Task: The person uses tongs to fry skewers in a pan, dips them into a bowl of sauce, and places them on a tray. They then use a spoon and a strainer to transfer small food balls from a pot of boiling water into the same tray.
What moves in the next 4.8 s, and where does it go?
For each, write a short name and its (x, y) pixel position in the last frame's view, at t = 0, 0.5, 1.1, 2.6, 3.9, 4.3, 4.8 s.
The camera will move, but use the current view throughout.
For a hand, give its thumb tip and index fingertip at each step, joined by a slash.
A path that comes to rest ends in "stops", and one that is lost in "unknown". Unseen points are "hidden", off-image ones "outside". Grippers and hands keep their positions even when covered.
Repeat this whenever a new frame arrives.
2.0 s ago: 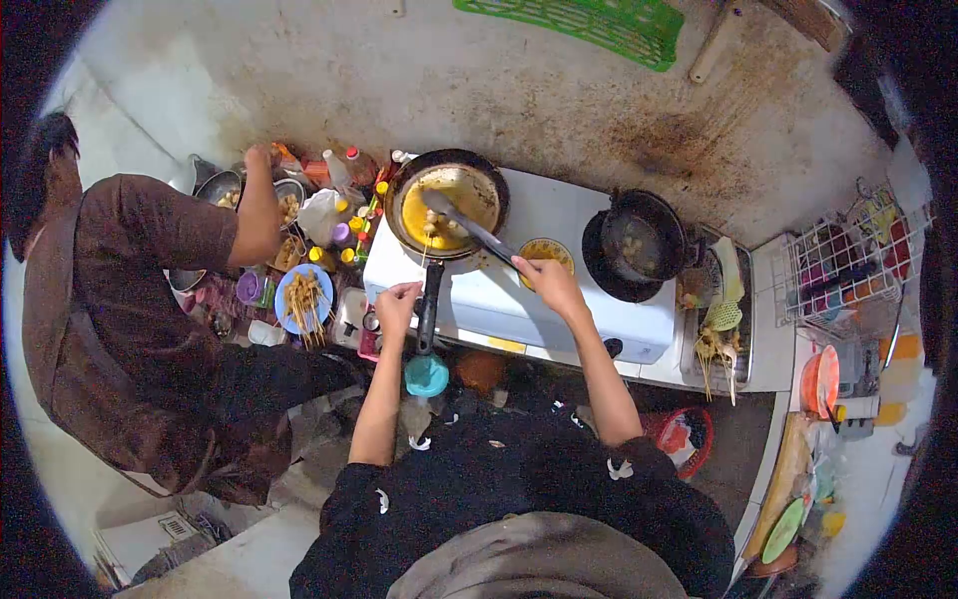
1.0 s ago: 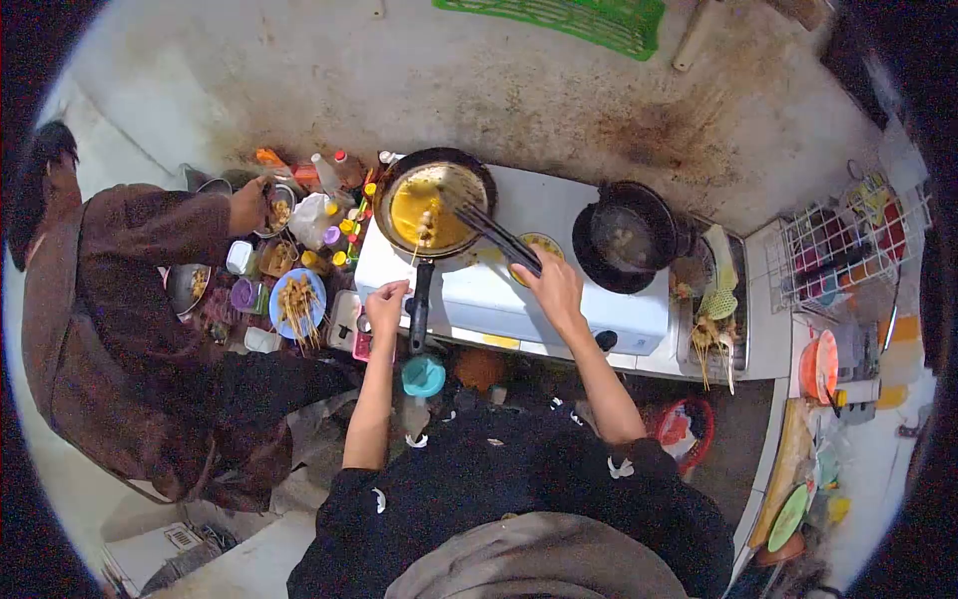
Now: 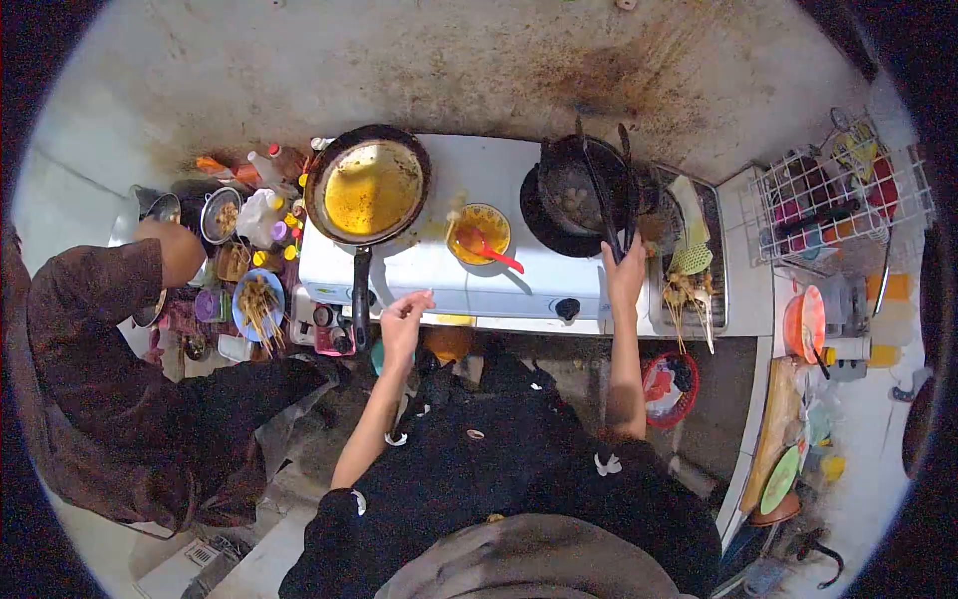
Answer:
skewer of food balls: (443, 244) (462, 252) (453, 254) (447, 260) (435, 247) (457, 259) (396, 234)
left hand: (426, 298)/(429, 299) (443, 301)/(448, 303) (434, 298)/(438, 297) (426, 302)/(432, 303) (417, 304)/(425, 316) (430, 316)/(437, 319) (398, 283)/(405, 283)
right hand: (606, 242)/(638, 229) (505, 257)/(506, 251) (528, 244)/(521, 246) (525, 247)/(517, 248) (517, 260)/(515, 255) (531, 253)/(524, 250) (531, 249)/(523, 246)

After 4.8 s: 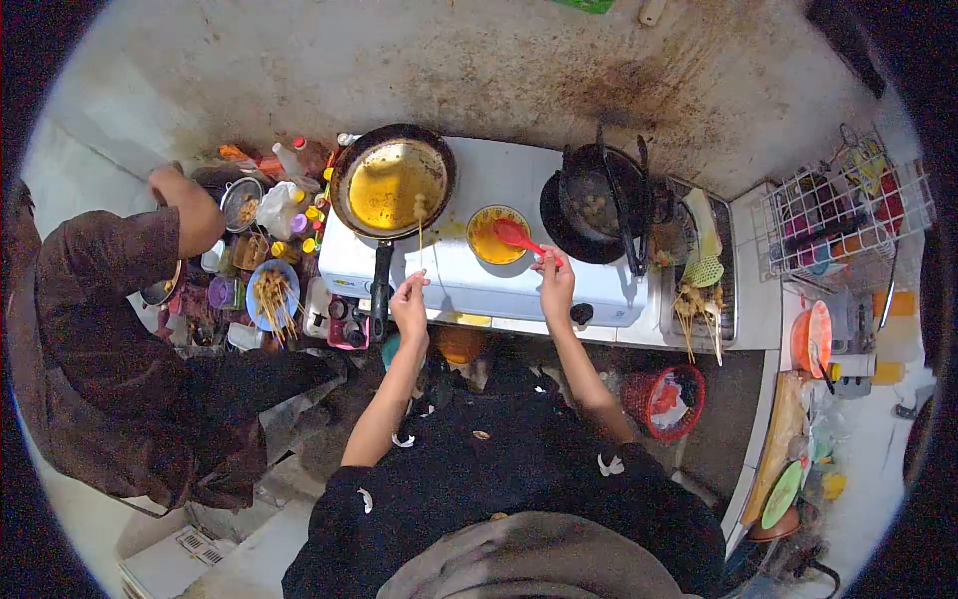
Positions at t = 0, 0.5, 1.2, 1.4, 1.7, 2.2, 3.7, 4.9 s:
black tongs: (629, 202) (629, 202) (629, 198) (637, 195) (544, 175) (432, 191) (434, 187) (442, 192)
skewer of food balls: (421, 229) (407, 223) (404, 222) (393, 228) stops
left hand: (420, 277)/(426, 278) (413, 273)/(415, 268) (409, 269)/(416, 265) (406, 268)/(413, 266) (406, 273)/(419, 269) (371, 320)/(354, 305) (380, 328)/(382, 321) (381, 330)/(383, 322)
right hand: (551, 251)/(543, 248) (533, 273)/(544, 258) (627, 258)/(658, 240) (640, 256)/(663, 243) (580, 238)/(582, 241) (475, 212)/(507, 232) (469, 210)/(489, 221) (482, 212)/(505, 221)

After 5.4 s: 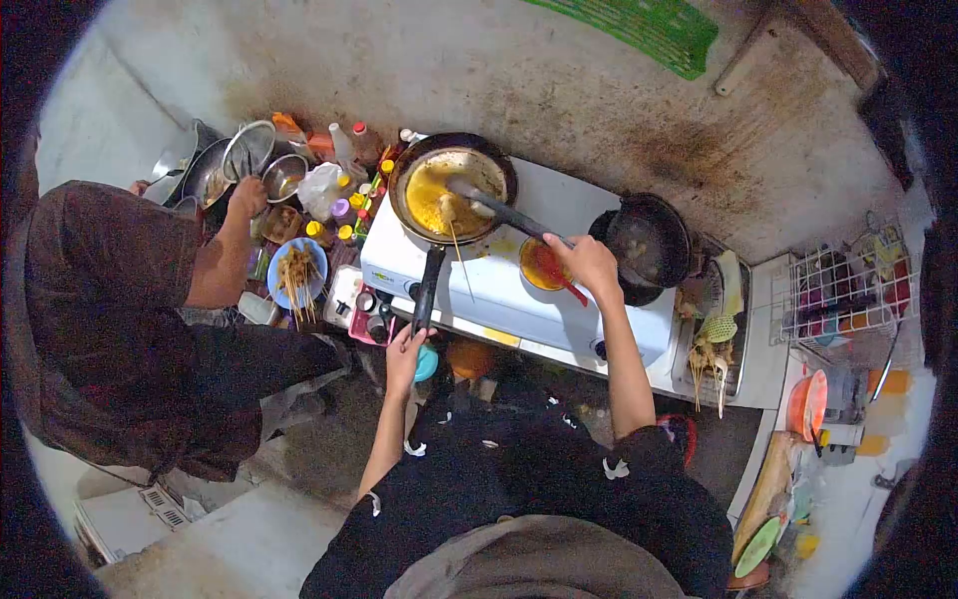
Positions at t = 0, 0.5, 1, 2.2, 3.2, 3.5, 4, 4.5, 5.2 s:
black tongs: (506, 213) (502, 211) (496, 209) (500, 210) (499, 210) (498, 204) (502, 207) (501, 205) (643, 218)
left hand: (422, 331)/(424, 322) (423, 330)/(425, 323) (423, 331)/(425, 323) (422, 330)/(425, 324) (423, 330)/(426, 325) (423, 330)/(427, 326) (422, 330)/(426, 327) (424, 332)/(426, 327) (433, 323)/(424, 302)
right hand: (550, 239)/(567, 255) (547, 240)/(560, 254) (540, 243)/(550, 255) (544, 239)/(559, 253) (545, 238)/(556, 250) (546, 237)/(554, 246) (545, 241)/(555, 252) (542, 242)/(553, 250) (642, 275)/(664, 272)

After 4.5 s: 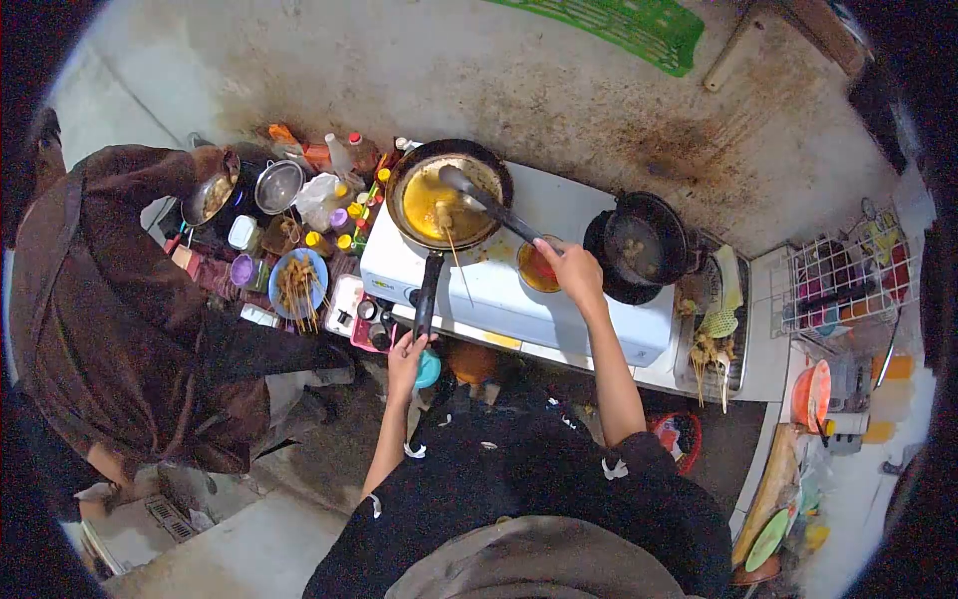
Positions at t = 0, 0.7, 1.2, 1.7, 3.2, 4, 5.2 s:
black tongs: (497, 210) (638, 217) (657, 249) (654, 263) stops
cream plastic ladle: (724, 377) (724, 377) (724, 377) (724, 377) (724, 377) (753, 381) (799, 541)
left hand: (425, 337)/(427, 332) (433, 327)/(423, 307) (488, 388)/(495, 377) (540, 424)/(550, 417) (704, 409)/(708, 402) (734, 433)/(738, 428) (776, 518)/(773, 510)
right hand: (538, 243)/(550, 251) (638, 272)/(661, 269) (650, 303)/(678, 303) (665, 368)/(679, 364) (731, 425)/(738, 424) (746, 406)/(743, 401) (777, 538)/(769, 539)

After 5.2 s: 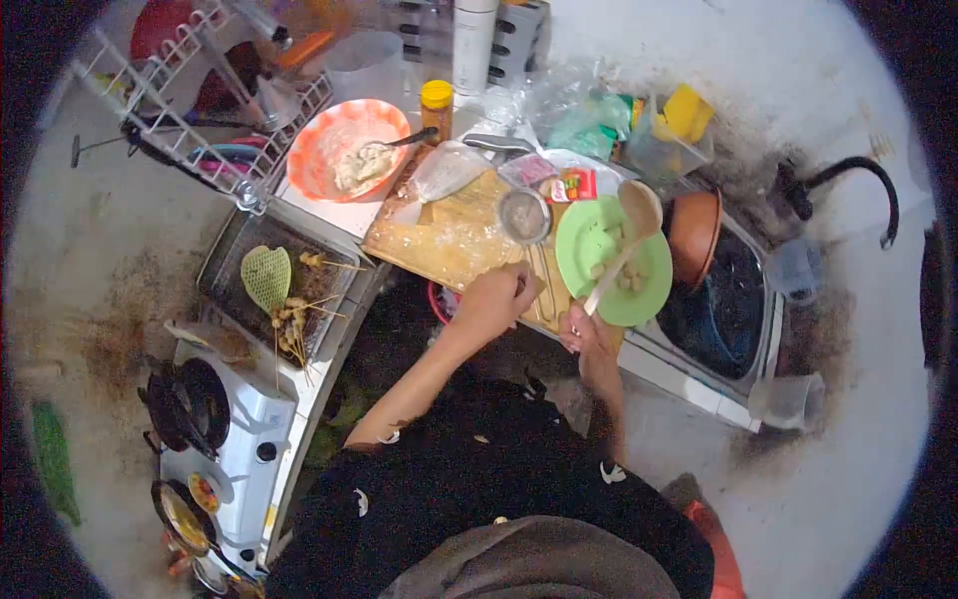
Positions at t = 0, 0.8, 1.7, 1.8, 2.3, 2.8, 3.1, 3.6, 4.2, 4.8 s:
black tongs: (183, 407) (183, 407) (175, 423) (176, 421) (257, 308) (269, 310) (212, 363) stops
cream plastic ladle: (621, 252) (224, 316) (175, 399) (166, 394) (267, 268) (284, 287) (214, 298) (159, 397) (165, 415) (166, 435)
small metal mesh strainer: (524, 217) (277, 375) (180, 485) (178, 484) (199, 469) (213, 471) (190, 479) (158, 465) stops
left hand: (538, 284)/(522, 282) (283, 445)/(286, 440) (208, 516)/(208, 518) (207, 515)/(207, 517) (229, 502)/(228, 504) (245, 499)/(240, 500) (222, 506)/(219, 503) (185, 497)/(180, 492) (174, 492)/(170, 485) (177, 495)/(173, 489)
right hand: (577, 309)/(568, 324) (280, 359)/(284, 358) (192, 443)/(197, 426) (183, 440)/(189, 423) (286, 313)/(298, 298) (307, 317)/(321, 308) (246, 325)/(249, 315) (166, 394)/(165, 389) (179, 414)/(178, 408) (174, 429)/(177, 425)

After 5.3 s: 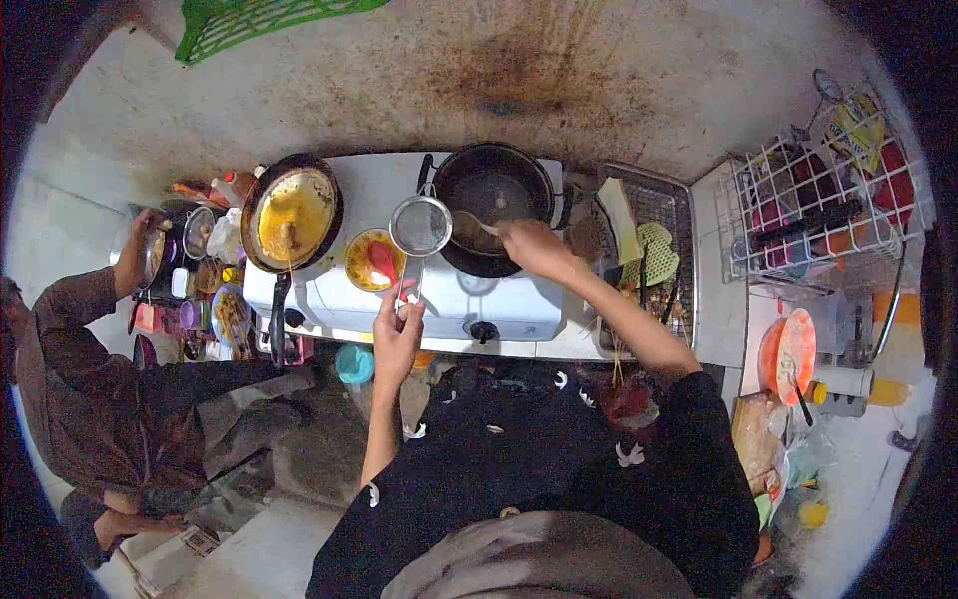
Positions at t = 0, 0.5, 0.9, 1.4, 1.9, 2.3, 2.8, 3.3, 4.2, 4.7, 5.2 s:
cream plastic ladle: (482, 229) (525, 194) (509, 214) (530, 169) (518, 216) (495, 238) (507, 247) (538, 221) (533, 207) (531, 228) (524, 232)
small metal mesh strainer: (421, 226) (449, 231) (473, 208) (461, 208) (453, 199) (451, 199) (450, 197) (454, 199) (459, 202) (454, 191) (450, 194)
small pale food balls: (465, 229) (498, 194) (474, 211) (459, 209) (449, 201) (449, 202) (446, 200) (451, 202) (459, 204) (454, 195) (449, 198)
left hand: (423, 303)/(415, 282) (445, 303)/(441, 285) (472, 274)/(467, 260) (453, 271)/(449, 281) (445, 264)/(440, 274) (444, 263)/(442, 270) (443, 260)/(439, 268) (446, 263)/(444, 269) (453, 264)/(450, 271) (447, 255)/(444, 264) (444, 255)/(441, 265)
right hand: (504, 236)/(508, 239) (563, 193)/(558, 194) (549, 243)/(535, 223) (570, 209)/(563, 185) (536, 242)/(534, 231) (524, 251)/(527, 249) (542, 279)/(537, 262) (588, 232)/(579, 224) (558, 232)/(556, 219) (541, 253)/(543, 249) (540, 244)/(542, 240)

